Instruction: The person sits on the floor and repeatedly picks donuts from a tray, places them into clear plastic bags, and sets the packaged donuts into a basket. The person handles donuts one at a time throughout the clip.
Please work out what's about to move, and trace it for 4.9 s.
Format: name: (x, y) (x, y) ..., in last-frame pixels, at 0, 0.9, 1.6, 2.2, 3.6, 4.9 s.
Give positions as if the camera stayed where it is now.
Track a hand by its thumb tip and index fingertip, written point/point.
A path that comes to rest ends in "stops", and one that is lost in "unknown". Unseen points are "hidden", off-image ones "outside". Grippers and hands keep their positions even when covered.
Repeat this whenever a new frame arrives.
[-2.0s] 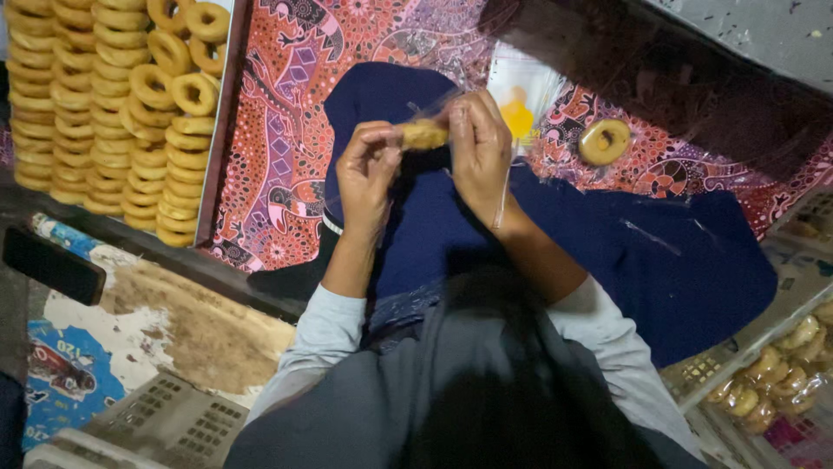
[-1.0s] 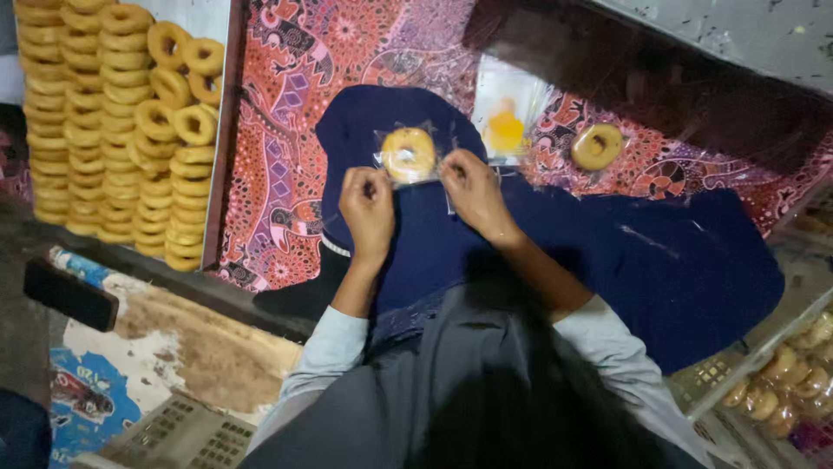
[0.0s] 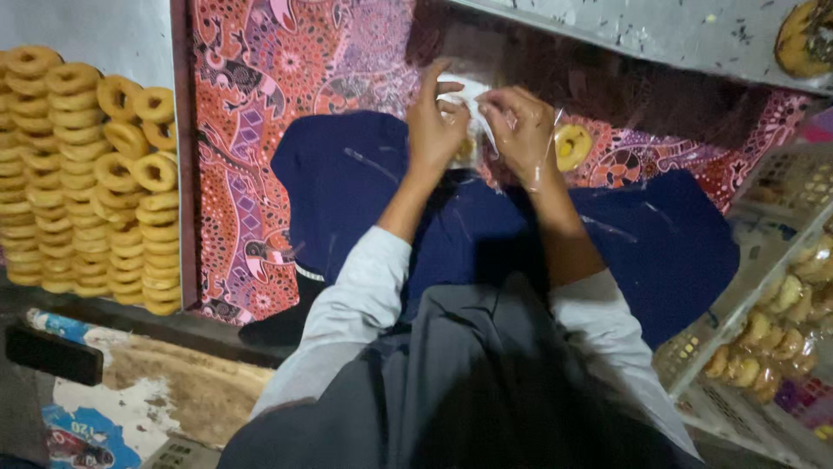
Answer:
chocolate sprinkle donut: hidden outside (466, 79) (423, 102) (374, 233) (338, 163)
clear bag with yellow logo: (466, 115) (457, 74) (459, 74) (419, 90) (371, 220) (338, 160)
left hand: (464, 105)/(449, 60) (390, 35)/(418, 31) (394, 40)/(428, 1) (470, 193)/(455, 159) (303, 196)/(333, 183) (286, 165)/(292, 174)
right hand: (489, 108)/(494, 92) outside (471, 107)/(505, 48) (439, 138)/(446, 76) (378, 200)/(365, 188) (367, 143)/(372, 152)

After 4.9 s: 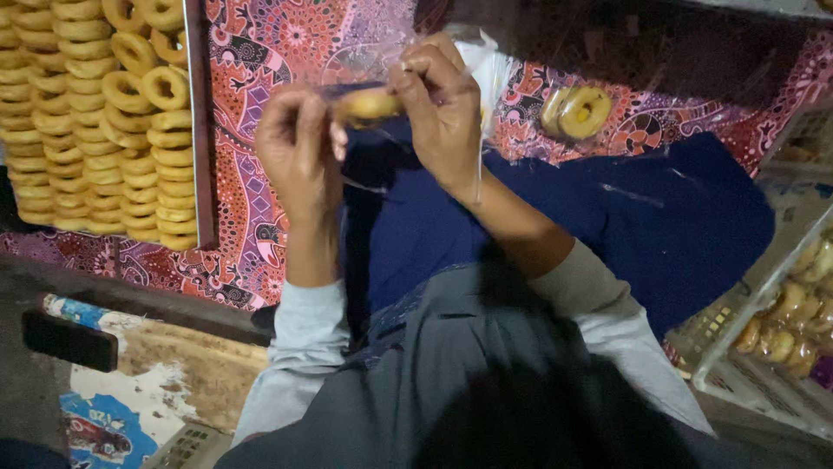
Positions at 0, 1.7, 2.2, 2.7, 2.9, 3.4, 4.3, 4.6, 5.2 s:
bagged yellow donut: (560, 113) (659, 114) hidden hidden hidden hidden hidden hidden hidden
bagged glazed donut: (584, 112) (643, 101) hidden hidden hidden hidden hidden hidden hidden
chocolate sprinkle donut: (368, 106) (637, 90) hidden hidden hidden hidden hidden hidden hidden
clear bag with yellow logo: (368, 103) (639, 88) hidden hidden hidden hidden hidden hidden hidden
clear bag with yellow logo: hidden hidden hidden hidden hidden (454, 56) (627, 44) (682, 18) (549, 16)
left hand: (316, 108)/(321, 119) (639, 103)/(652, 66) (653, 389)/(658, 377) (527, 89)/(506, 74) (453, 37)/(441, 15) (450, 49)/(445, 46) (621, 36)/outside (671, 92)/(654, 29) outside
right hand: (398, 82)/(403, 93) (631, 117)/(661, 71) unknown

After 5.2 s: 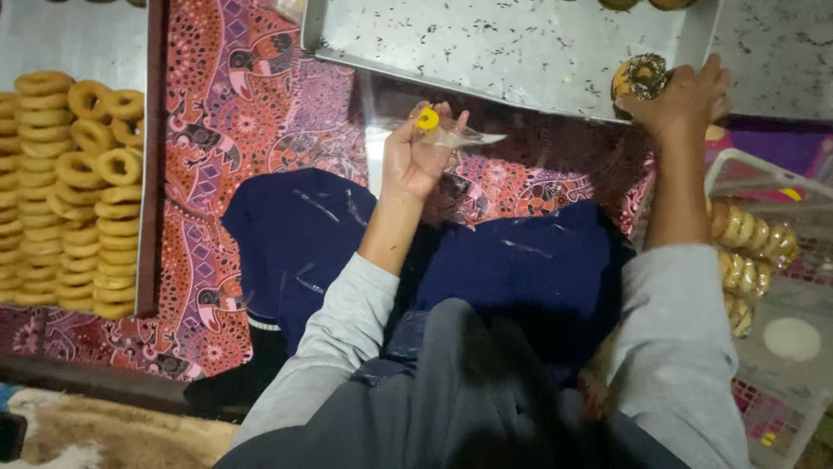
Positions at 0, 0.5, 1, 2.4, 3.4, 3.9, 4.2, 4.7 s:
chocolate sprinkle donut: (640, 82) (444, 164) (383, 180) (311, 280) (309, 246) (442, 204) (447, 204) (457, 203)
clear bag with yellow logo: (442, 130) (440, 144) (398, 171) (326, 268) (315, 243) (444, 204) (449, 204) (458, 203)
clear bag with yellow logo: hidden hidden hidden hidden hidden hidden (416, 181) (399, 154)
left hand: (420, 116)/(421, 109) (393, 111)/(419, 100) (440, 235)/(422, 188) (295, 269)/(283, 248) (293, 276)/(300, 277) (405, 190)/(397, 177) (408, 173)/(412, 168) (383, 145)/(364, 114)
right hand: (618, 104)/(680, 71) (454, 189)/(465, 144) (426, 195)/(427, 158) (357, 280)/(345, 257) (355, 238)/(357, 243) (451, 185)/(450, 182) (470, 166)/(485, 150) (417, 166)/(419, 141)

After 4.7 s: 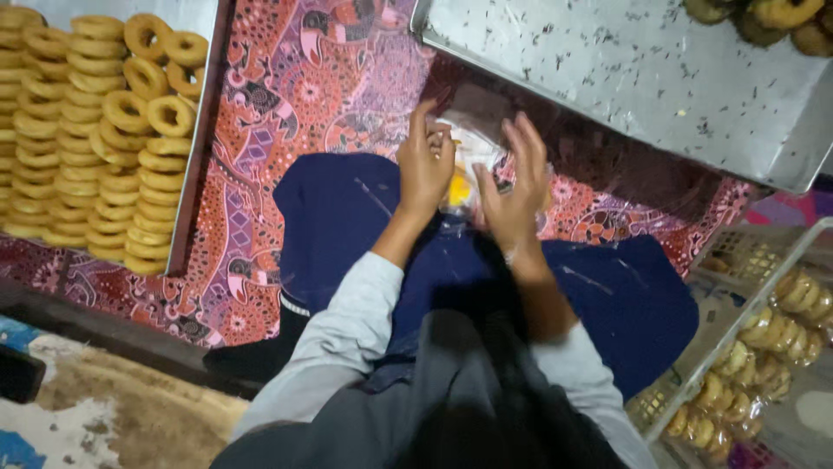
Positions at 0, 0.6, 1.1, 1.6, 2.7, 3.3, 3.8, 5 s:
chocolate sprinkle donut: (508, 208) (527, 212) (527, 212) (527, 212) (527, 212) (527, 212) (527, 212) hidden
clear bag with yellow logo: (508, 208) (527, 212) (527, 212) (527, 212) (527, 212) (527, 212) (527, 212) hidden
chocolate sprinkle donut: hidden hidden outside (448, 104) (382, 260) (393, 252) (389, 246) (499, 209)
clear bag with yellow logo: (466, 150) (462, 84) (418, 54) (441, 92) (380, 257) (392, 244) (388, 242) (498, 210)
left hand: (448, 134)/(435, 97) (438, 53)/(426, 39) (369, 41)/(390, 32) (402, 83)/(457, 55) (369, 235)/(370, 223) (354, 230)/(377, 223) (372, 232)/(373, 227) (455, 193)/(452, 181)
right hand: (485, 169)/(495, 142) (555, 30)/(551, 33) outside (452, 140)/(489, 81) (375, 226)/(357, 206) (410, 231)/(391, 213) (409, 208)/(385, 198) (513, 192)/(511, 179)

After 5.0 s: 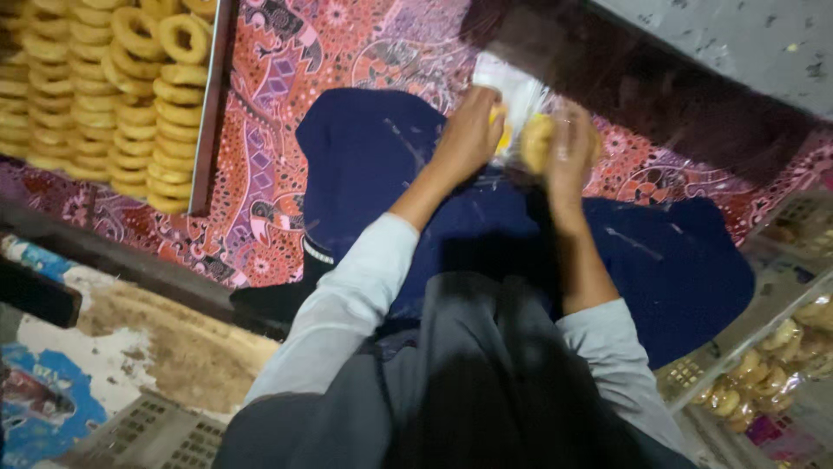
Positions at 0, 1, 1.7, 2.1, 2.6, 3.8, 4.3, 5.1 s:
chocolate sprinkle donut: (540, 142) (579, 137) stops
clear bag with yellow logo: (540, 142) (579, 138) stops
chocolate sprinkle donut: hidden hidden outside outside (499, 4) (401, 199) stops
clear bag with yellow logo: hidden (529, 101) outside outside outside (407, 192) (414, 179) (409, 188)
left hand: (495, 118)/(493, 104) (508, 91)/(518, 72) outside outside (509, 64)/(466, 1) (397, 162)/(399, 151) (383, 176)/(376, 153) (376, 178)/(381, 180)
right hand: (560, 121)/(558, 107) (540, 105)/(536, 84) outside outside (499, 54)/outside (407, 163)/(392, 139) (427, 202)/(425, 164) (451, 166)/(442, 168)

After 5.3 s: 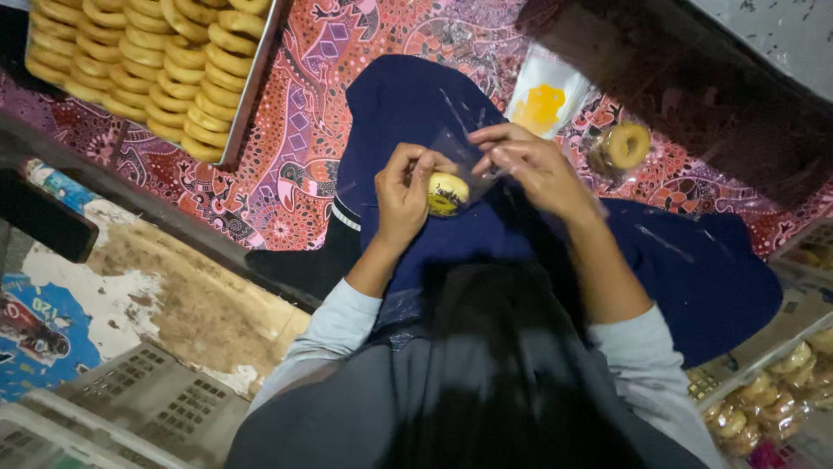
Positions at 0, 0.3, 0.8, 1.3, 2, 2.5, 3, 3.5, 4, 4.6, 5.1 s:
chocolate sprinkle donut: (627, 145) (627, 145) (627, 145) (627, 145) (663, 155) (692, 163) (829, 242) outside outside outside hidden
clear bag with yellow logo: (625, 146) (625, 146) (625, 146) (625, 146) (659, 155) (687, 162) (825, 241) outside outside outside hidden
chocolate sprinkle donut: (446, 193) (451, 195) (441, 190) (443, 163) (678, 137) (714, 149) outside outside outside stops
clear bag with yellow logo: (453, 180) (456, 190) (446, 183) (443, 160) (678, 137) (717, 145) outside outside outside stops
clear bag with yellow logo: hidden hidden hidden hidden hidden hidden hidden (540, 68) (604, 32) outside outside
left hand: (428, 153)/(433, 159) (447, 155)/(453, 158) (424, 143)/(430, 150) (411, 160)/(409, 171) (620, 133)/(607, 119) (669, 162)/(661, 129) (708, 235)/(764, 180) (561, 42)/(555, 14) (595, 45)/(597, 36) (665, 38)/outside outside
right hand: (492, 153)/(477, 164) (470, 191)/(463, 174) (498, 172)/(498, 156) (480, 174)/(481, 178) (665, 129)/(683, 114) (718, 144)/(715, 127) outside/(807, 208) outside (656, 54)/(668, 31) (661, 25)/outside outside

